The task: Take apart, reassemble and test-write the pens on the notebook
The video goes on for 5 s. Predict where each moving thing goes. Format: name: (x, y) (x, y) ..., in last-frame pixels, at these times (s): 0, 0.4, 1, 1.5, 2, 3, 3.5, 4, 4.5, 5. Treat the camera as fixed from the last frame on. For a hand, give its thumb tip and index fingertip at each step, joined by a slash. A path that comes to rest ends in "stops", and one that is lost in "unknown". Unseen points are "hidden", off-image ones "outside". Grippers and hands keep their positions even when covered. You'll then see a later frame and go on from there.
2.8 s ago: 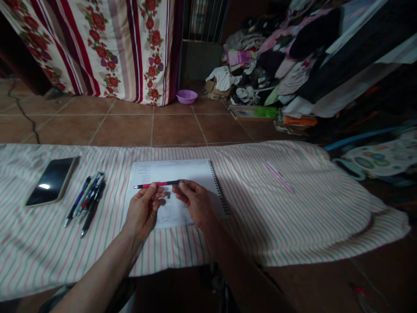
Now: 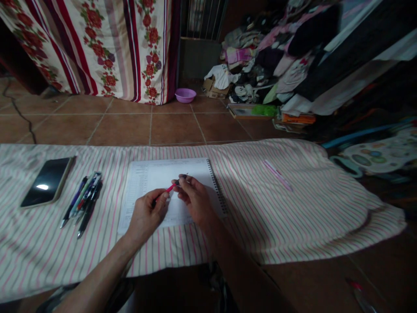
right hand: (180, 179)/(179, 178) (180, 180)/(179, 175) (179, 182)/(179, 176) (179, 181)/(180, 176) (177, 182)/(178, 176) (177, 182)/(178, 181) (176, 182)/(177, 184) stops

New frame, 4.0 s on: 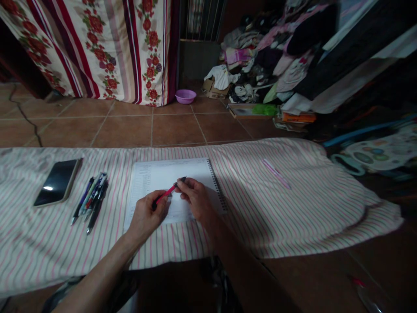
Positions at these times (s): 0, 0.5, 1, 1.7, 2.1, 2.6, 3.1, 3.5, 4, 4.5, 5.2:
black pen section: (181, 181) (181, 181) (181, 181) (182, 181) (178, 184) (179, 183) (182, 183) (182, 183) (184, 184) (188, 183) (191, 184)
left hand: (167, 198)/(169, 195) (167, 198)/(167, 196) (168, 198)/(167, 196) (167, 197)/(166, 196) (167, 197)/(166, 195) (167, 197)/(167, 195) (165, 197)/(166, 190) (164, 198)/(166, 192) (164, 195)/(167, 190) (163, 190)/(166, 186) (160, 189)/(163, 185)
right hand: (177, 181)/(178, 184) (178, 181)/(178, 186) (180, 180)/(179, 184) (179, 181)/(180, 185) (182, 179)/(180, 182) (182, 180)/(180, 179) (184, 180)/(181, 178) (184, 181)/(182, 178) (184, 181)/(185, 178) (187, 181)/(188, 179) (191, 186)/(188, 182)

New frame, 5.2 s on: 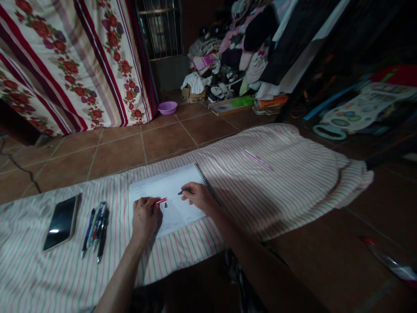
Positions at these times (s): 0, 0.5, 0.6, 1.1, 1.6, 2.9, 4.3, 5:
pink pen barrel: (159, 202) (157, 202) (156, 202) (155, 200) (161, 197) (176, 200) (154, 193) (150, 201)
left hand: (157, 204)/(159, 199) (154, 203)/(157, 200) (153, 204)/(156, 200) (152, 203)/(155, 199) (160, 200)/(162, 195) (176, 199)/(178, 196) (156, 195)/(158, 190) (149, 202)/(147, 196)
right hand: (184, 193)/(180, 190) (189, 194)/(184, 191) stops

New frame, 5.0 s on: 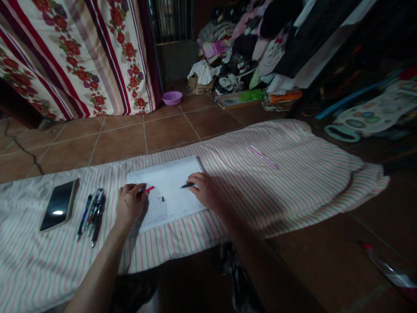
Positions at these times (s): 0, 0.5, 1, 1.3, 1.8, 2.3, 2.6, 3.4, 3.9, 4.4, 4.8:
pink pen barrel: (147, 190) (144, 189) (137, 194) (140, 192) stops
left hand: (147, 191)/(145, 186) (146, 193)/(143, 185) (163, 191)/(165, 189) (175, 191)/(177, 187) (176, 189)/(178, 188) (172, 189)/(174, 188) (171, 190)/(174, 188) (172, 190)/(173, 188) (171, 191)/(173, 189) stops
right hand: (190, 188)/(186, 184) (191, 187)/(186, 183) (192, 186)/(186, 184) (191, 185)/(186, 185) (191, 185)/(186, 184) (193, 184)/(189, 183) (194, 183)/(190, 182) (194, 184)/(191, 182) (192, 183)/(189, 180) (185, 187)/(180, 183) (181, 190)/(177, 187)

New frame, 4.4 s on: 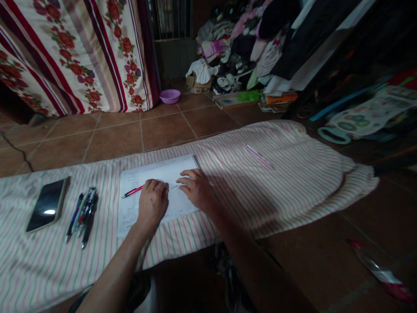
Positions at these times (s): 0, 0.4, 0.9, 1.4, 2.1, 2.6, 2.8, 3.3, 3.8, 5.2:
left hand: (166, 189)/(168, 190) (167, 189)/(168, 191) (167, 190)/(168, 192) (163, 191)/(164, 192) (154, 192)/(156, 193) (155, 192)/(157, 191) (154, 193)/(158, 191) (156, 195)/(157, 192) (162, 198)/(165, 194) (178, 195)/(180, 193)
right hand: (181, 186)/(176, 182) (177, 189)/(173, 186) (176, 188)/(172, 189) (177, 186)/(175, 187) (177, 187)/(174, 187) (177, 188)/(174, 187) (177, 188)/(174, 187) (178, 190)/(175, 188) (179, 190)/(175, 186) (191, 182)/(188, 182)

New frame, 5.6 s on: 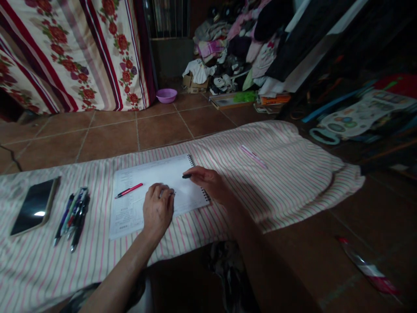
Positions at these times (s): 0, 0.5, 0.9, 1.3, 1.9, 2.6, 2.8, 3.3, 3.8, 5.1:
left hand: (173, 195)/(174, 193) (172, 195)/(173, 192) (172, 195)/(173, 192) (172, 195)/(173, 193) (172, 195)/(173, 193) (160, 196)/(162, 193) (137, 195)/(141, 192) (130, 203)/(134, 200) (134, 199)/(137, 197) (139, 199)/(142, 196)
right hand: (191, 177)/(184, 174) (193, 176)/(186, 174) (192, 177)/(188, 173) (188, 180)/(188, 181) (194, 177)/(191, 175) (179, 185)/(175, 183) (175, 189)/(171, 187) (166, 188)/(163, 186) (164, 183)/(162, 182) (167, 181)/(163, 181)

